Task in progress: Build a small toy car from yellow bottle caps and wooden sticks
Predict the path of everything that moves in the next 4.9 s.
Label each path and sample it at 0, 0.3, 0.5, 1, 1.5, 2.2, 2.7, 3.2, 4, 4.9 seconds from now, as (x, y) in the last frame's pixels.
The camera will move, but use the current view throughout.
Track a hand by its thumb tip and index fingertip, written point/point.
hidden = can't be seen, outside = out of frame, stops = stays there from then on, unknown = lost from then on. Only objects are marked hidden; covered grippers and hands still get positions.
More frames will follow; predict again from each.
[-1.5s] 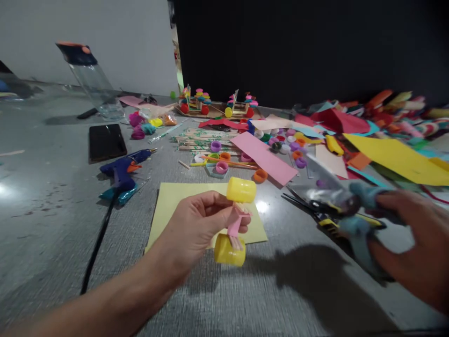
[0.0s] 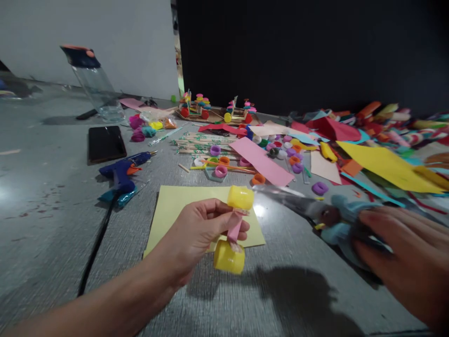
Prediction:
toy car frame of yellow caps and wooden sticks: (235, 229) (240, 229) (244, 228) (238, 227) (238, 227) (223, 195) (223, 193) (165, 208) hidden (34, 252)
blue-handled scissors: hidden (369, 202) (363, 206) (364, 209) (365, 213) stops
blue hot glue gun: (123, 172) (123, 172) (123, 172) (123, 172) (123, 172) (123, 172) (123, 172) (123, 172) (124, 181) (200, 140)
long narrow pink paper strip: (234, 227) (239, 233) (245, 241) (239, 230) (238, 227) (253, 205) hidden hidden (181, 281) hidden
left hand: (249, 213)/(244, 220) (255, 213)/(250, 217) (263, 219)/(253, 220) (253, 211)/(247, 213) (257, 217)/(253, 213) (223, 191)/(226, 187) (223, 189)/(223, 180) (162, 212)/(161, 201) unknown

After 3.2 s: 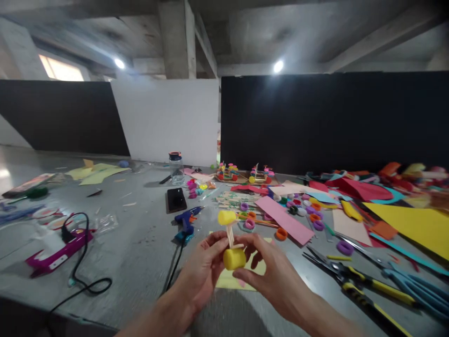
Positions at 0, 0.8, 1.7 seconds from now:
toy car frame of yellow caps and wooden sticks: (231, 239) (129, 257) (172, 254)
blue hot glue gun: (187, 219) (187, 224) (240, 200)
left hand: (233, 239)/(229, 235) (133, 257)/(133, 248) (174, 245)/(165, 231)
right hand: (237, 270)/(234, 246) (176, 244)/(187, 239) (233, 211)/(229, 218)

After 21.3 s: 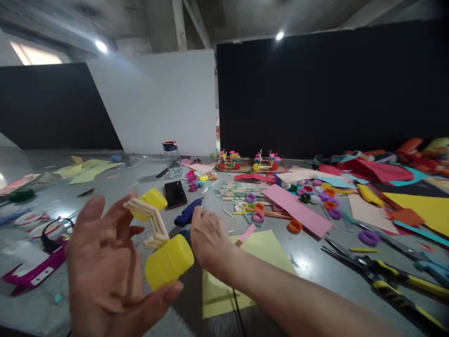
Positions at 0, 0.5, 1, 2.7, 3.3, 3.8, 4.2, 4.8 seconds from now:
toy car frame of yellow caps and wooden sticks: (159, 234) (211, 246) (245, 253) hidden (279, 263) stops
blue hot glue gun: (188, 214) (188, 205) (187, 211) stops
long narrow pink paper strip: (246, 234) (246, 234) (245, 234) (284, 249) (280, 257) stops
right hand: (194, 229)/(194, 218) (179, 229)/(180, 227) (246, 234)/(247, 230) (282, 255)/(288, 256) (278, 258)/(284, 272) (277, 259)/(287, 273) (278, 260)/(292, 275) (278, 257)/(284, 268)

